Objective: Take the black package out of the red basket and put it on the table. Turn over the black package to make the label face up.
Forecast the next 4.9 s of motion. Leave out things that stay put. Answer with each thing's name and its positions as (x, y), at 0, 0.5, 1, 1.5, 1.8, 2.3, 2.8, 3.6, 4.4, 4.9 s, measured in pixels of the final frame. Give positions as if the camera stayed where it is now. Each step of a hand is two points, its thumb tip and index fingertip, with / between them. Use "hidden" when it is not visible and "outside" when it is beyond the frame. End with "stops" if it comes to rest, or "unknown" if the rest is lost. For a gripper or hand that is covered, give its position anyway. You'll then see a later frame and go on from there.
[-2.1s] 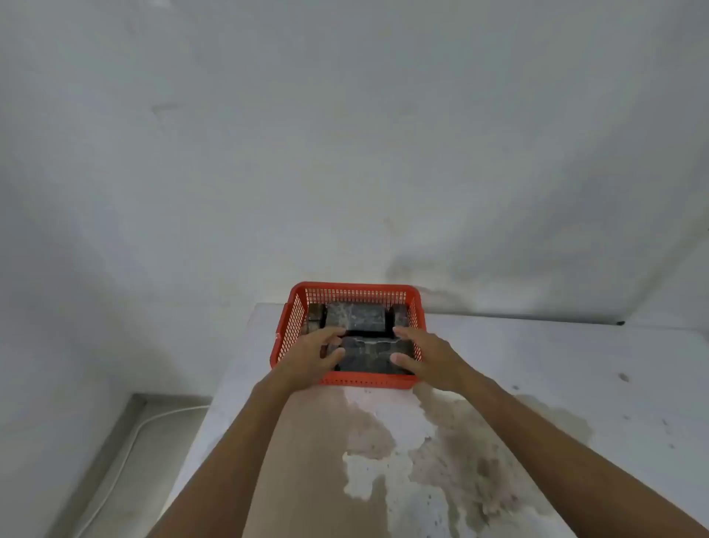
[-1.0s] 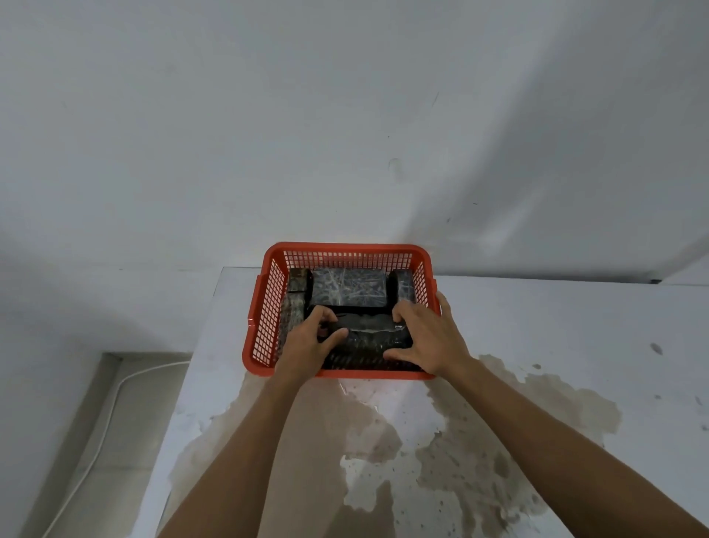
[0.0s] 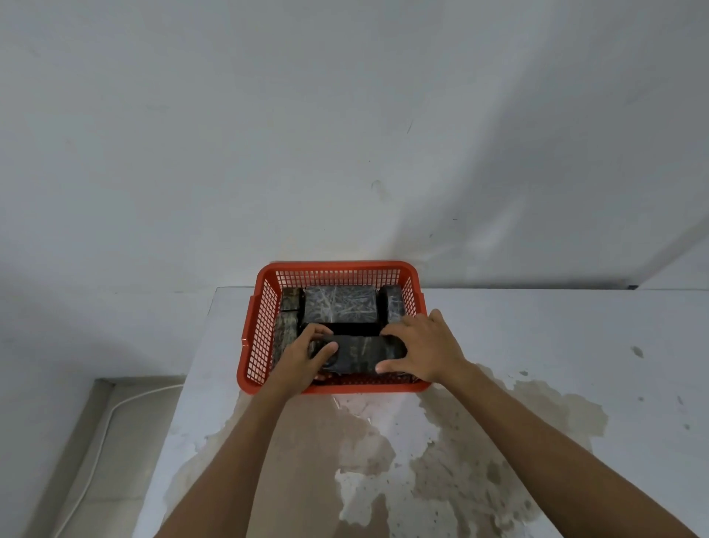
large black package with white label: (340, 304) (340, 304) (340, 304) (340, 305) (342, 302) (354, 309) (387, 470) (392, 496) (390, 481) (387, 463)
left hand: (333, 343)/(332, 335) (339, 362)/(326, 329) (337, 352)/(324, 322) (327, 320)/(314, 281) (324, 323)/(313, 280) (333, 336)/(318, 277) (364, 508)/(349, 427) (356, 499)/(345, 451) (362, 460)/(355, 433) (345, 455)/(340, 452)
right hand: (374, 363)/(382, 334) (381, 370)/(387, 322) (376, 353)/(383, 322) (358, 321)/(361, 281) (359, 322)/(362, 278) (381, 332)/(385, 272) (420, 508)/(423, 417) (425, 507)/(419, 451) (422, 453)/(419, 425) (419, 440)/(425, 427)

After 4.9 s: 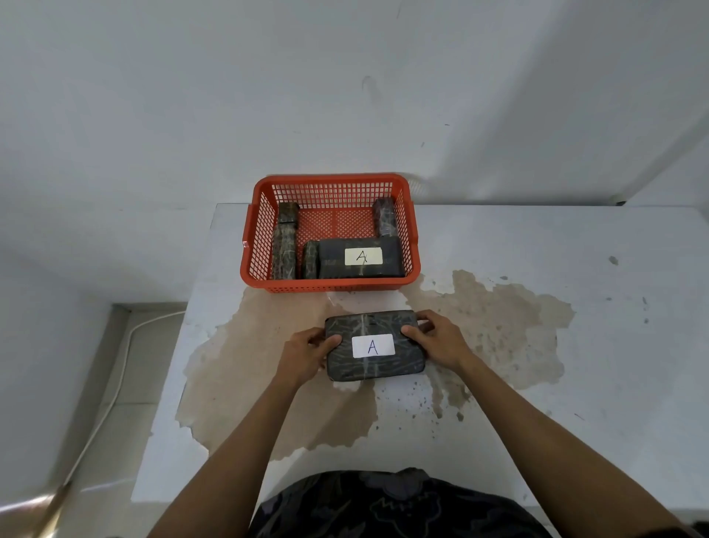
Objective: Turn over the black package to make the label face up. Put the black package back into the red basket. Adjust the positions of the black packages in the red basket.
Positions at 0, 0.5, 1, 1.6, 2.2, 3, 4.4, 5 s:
large black package with white label: (374, 345) (375, 337) (360, 229) (334, 207) (325, 209) stops
left hand: (338, 337)/(334, 338) (335, 336)/(333, 322) (280, 231)/(275, 223) (263, 215)/(259, 219) (270, 220)/(255, 215) (282, 210)/(262, 193) (284, 217)/(265, 202) (284, 217)/(265, 203)
right hand: (403, 325)/(409, 318) (404, 322)/(401, 318) (390, 217)/(396, 211) (357, 198)/(372, 202) (350, 208)/(371, 198) (364, 190)/(375, 198) (378, 194)/(376, 189) (383, 184)/(377, 184)

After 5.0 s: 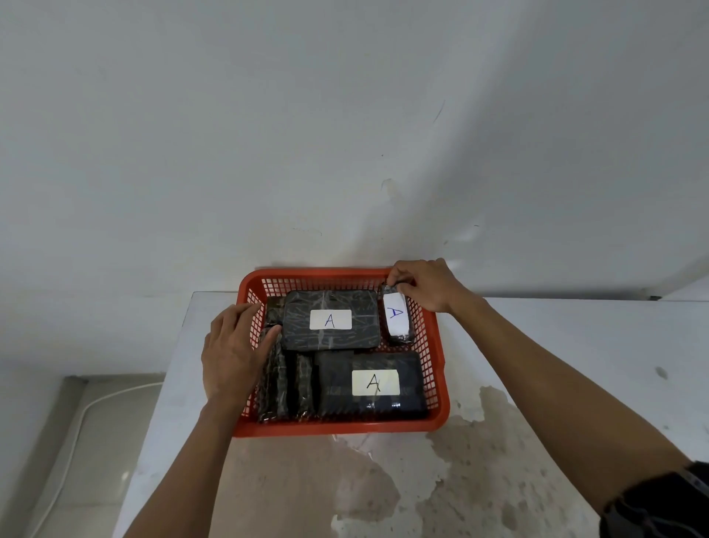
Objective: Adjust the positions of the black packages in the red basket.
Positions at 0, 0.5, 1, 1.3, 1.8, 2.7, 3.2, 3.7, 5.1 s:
left hand: (276, 328)/(253, 307) (277, 328)/(253, 308) (277, 328)/(254, 307) (270, 341)/(258, 321) (305, 368)/(288, 348) (305, 358)/(290, 358) (300, 362)/(299, 351) (297, 360)/(297, 349) (295, 370)/(266, 345)
right hand: (398, 286)/(391, 286) (392, 301)/(389, 286) (388, 317)/(384, 292) (379, 320)/(379, 288) (348, 358)/(350, 318) stops

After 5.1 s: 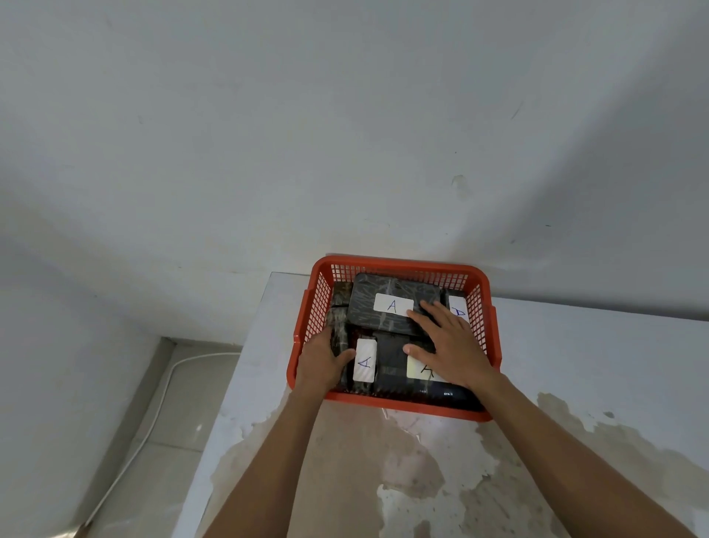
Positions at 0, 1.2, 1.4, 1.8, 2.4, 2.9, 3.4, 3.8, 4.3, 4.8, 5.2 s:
left hand: (355, 348)/(331, 323) (343, 353)/(331, 322) (337, 353)/(333, 321) (334, 355)/(319, 326) (324, 351)/(315, 341) (327, 350)/(318, 343) (333, 307)/(325, 295) (354, 295)/(341, 279) (345, 290)/(334, 283) (338, 279)/(335, 279) (346, 285)/(333, 280)
right hand: (406, 344)/(411, 308) (452, 353)/(460, 339) (409, 342)/(413, 321) (345, 328)/(331, 299) (325, 322)/(328, 302) (326, 324)/(330, 295) (404, 298)/(409, 285) (429, 308)/(435, 294) (435, 304)/(443, 293) stops

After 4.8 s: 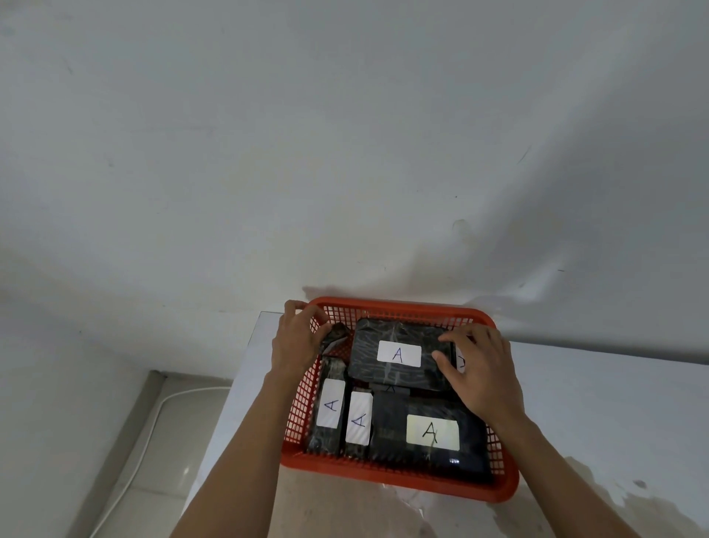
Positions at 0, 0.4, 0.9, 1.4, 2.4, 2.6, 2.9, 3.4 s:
left hand: (330, 324)/(327, 323) (338, 330)/(325, 324) (332, 323)/(322, 324) (334, 330)/(320, 333) (336, 346)/(321, 332) (339, 349)/(321, 340) (340, 338)/(320, 337) (336, 339)/(333, 314)

